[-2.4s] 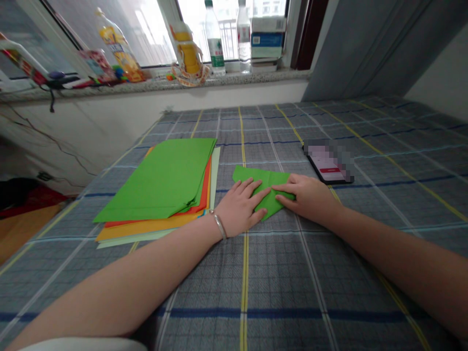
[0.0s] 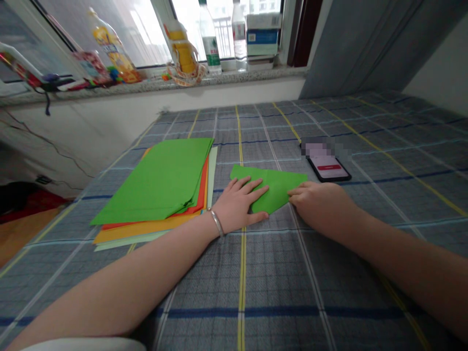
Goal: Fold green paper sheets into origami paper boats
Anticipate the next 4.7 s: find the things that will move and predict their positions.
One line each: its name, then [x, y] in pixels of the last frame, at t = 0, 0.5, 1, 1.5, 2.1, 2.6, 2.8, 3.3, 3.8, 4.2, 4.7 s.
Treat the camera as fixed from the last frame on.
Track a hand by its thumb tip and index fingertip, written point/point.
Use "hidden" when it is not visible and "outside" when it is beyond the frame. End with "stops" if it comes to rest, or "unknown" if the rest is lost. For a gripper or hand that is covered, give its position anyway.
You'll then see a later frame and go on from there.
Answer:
folded green paper sheet: [269, 189] [269, 189] [270, 189] [268, 189] [267, 186] [268, 185] [268, 187] [262, 180] [254, 168] [254, 142] [272, 170]
left hand: [268, 217]/[268, 189] [266, 218]/[268, 188] [266, 217]/[268, 188] [263, 230]/[265, 189] [266, 215]/[258, 212] [270, 210]/[264, 209] [266, 205]/[262, 206] [243, 181]/[243, 186] [214, 156]/[213, 162] [216, 153]/[215, 166] [238, 168]/[231, 173]
right hand: [300, 199]/[297, 208] [311, 194]/[309, 205] [316, 190]/[315, 203] [276, 214]/[279, 216] [271, 214]/[271, 212] [272, 208]/[273, 212] [275, 204]/[275, 207] [287, 192]/[287, 193] [293, 181]/[297, 184] [279, 194]/[277, 170] [285, 180]/[288, 155]

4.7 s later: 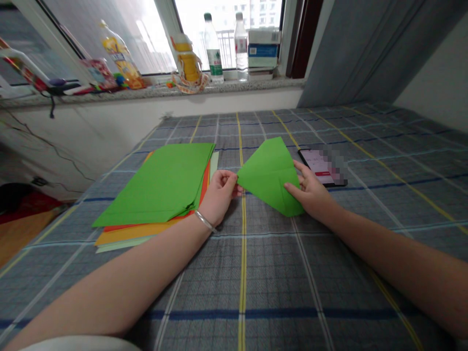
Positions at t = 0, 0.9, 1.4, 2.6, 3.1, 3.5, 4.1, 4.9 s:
folded green paper sheet: [272, 175] [271, 184] [273, 189] [271, 189] [269, 190] [261, 177] [268, 186] [257, 171]
left hand: [240, 173]/[233, 178] [254, 198]/[259, 193] [266, 210]/[266, 207] [269, 213]/[264, 212] [260, 207]/[262, 207] [241, 183]/[238, 186] [254, 199]/[256, 200] [230, 169]/[225, 173]
right hand: [284, 184]/[287, 161] [278, 204]/[272, 202] [273, 212]/[272, 209] [274, 211]/[272, 214] [278, 207]/[279, 209] [295, 184]/[294, 186] [284, 197]/[286, 200] [291, 189]/[298, 190]

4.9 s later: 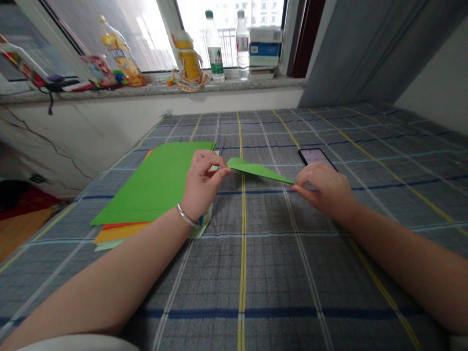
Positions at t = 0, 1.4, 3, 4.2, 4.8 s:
folded green paper sheet: [257, 171] [269, 213] [267, 194] [266, 201] [268, 202]
left hand: [231, 168]/[226, 172] [248, 193]/[252, 182] [251, 190]/[250, 171] [253, 202]/[258, 189] [265, 228]/[267, 193]
right hand: [291, 188]/[299, 189] [287, 181]/[288, 170] [292, 177]/[294, 179] [285, 201]/[272, 195] [278, 228]/[268, 192]

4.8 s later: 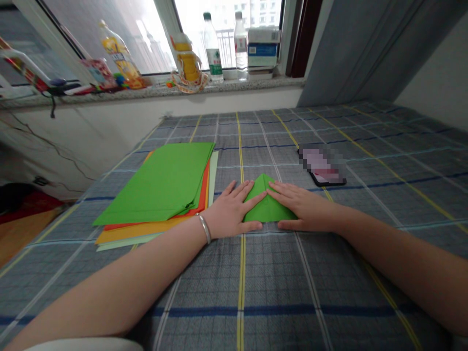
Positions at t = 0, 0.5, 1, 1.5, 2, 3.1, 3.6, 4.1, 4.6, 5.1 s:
left hand: [264, 228]/[266, 193] [264, 225]/[266, 201] [261, 224]/[267, 202] [262, 222]/[267, 209] [262, 215]/[261, 213] [255, 202]/[252, 202] [253, 198]/[251, 194] [255, 195]/[257, 188] [257, 195]/[263, 189] [266, 220]/[281, 203]
right hand: [277, 227]/[266, 192] [279, 223]/[270, 201] [280, 222]/[276, 215] [281, 217]/[282, 220] [282, 212]/[286, 216] [281, 199]/[284, 199] [279, 195]/[282, 195] [278, 195]/[282, 193] [278, 192]/[282, 190] [291, 189]/[286, 186]

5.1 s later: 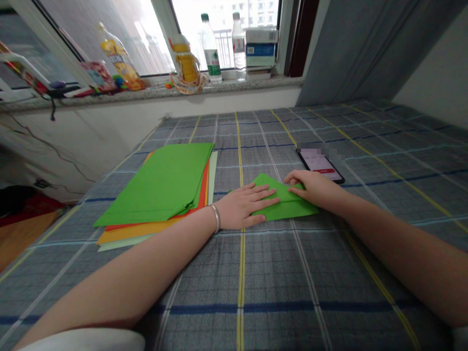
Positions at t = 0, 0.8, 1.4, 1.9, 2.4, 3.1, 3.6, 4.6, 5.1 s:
folded green paper sheet: [274, 199] [270, 199] [270, 199] [267, 200] [269, 200] [271, 200] [279, 195] [273, 185] [275, 187]
left hand: [265, 219]/[280, 202] [266, 220]/[278, 204] [252, 215]/[259, 207] [226, 209]/[231, 212] unknown
right hand: [291, 188]/[286, 185] [292, 202]/[280, 206] unknown

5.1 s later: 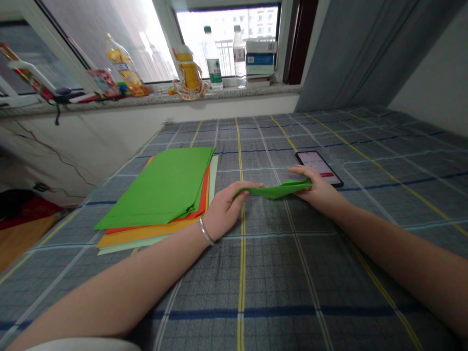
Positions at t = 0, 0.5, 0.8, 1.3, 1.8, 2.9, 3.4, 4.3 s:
folded green paper sheet: [275, 190] [268, 177] [268, 190] [267, 199] [267, 201] [266, 200] [266, 194] [265, 193]
left hand: [247, 191]/[259, 187] [237, 178]/[239, 170] [241, 187]/[242, 169] [244, 196]/[249, 179] [248, 200]/[255, 190] [264, 225]/[267, 200] [259, 214]/[257, 210] [249, 201]/[245, 198]
right hand: [288, 188]/[290, 168] [300, 172]/[303, 168] [296, 180]/[296, 173] [295, 190]/[289, 189] [288, 197]/[276, 193] [278, 222]/[267, 208] [284, 208]/[281, 210] [280, 194]/[284, 193]

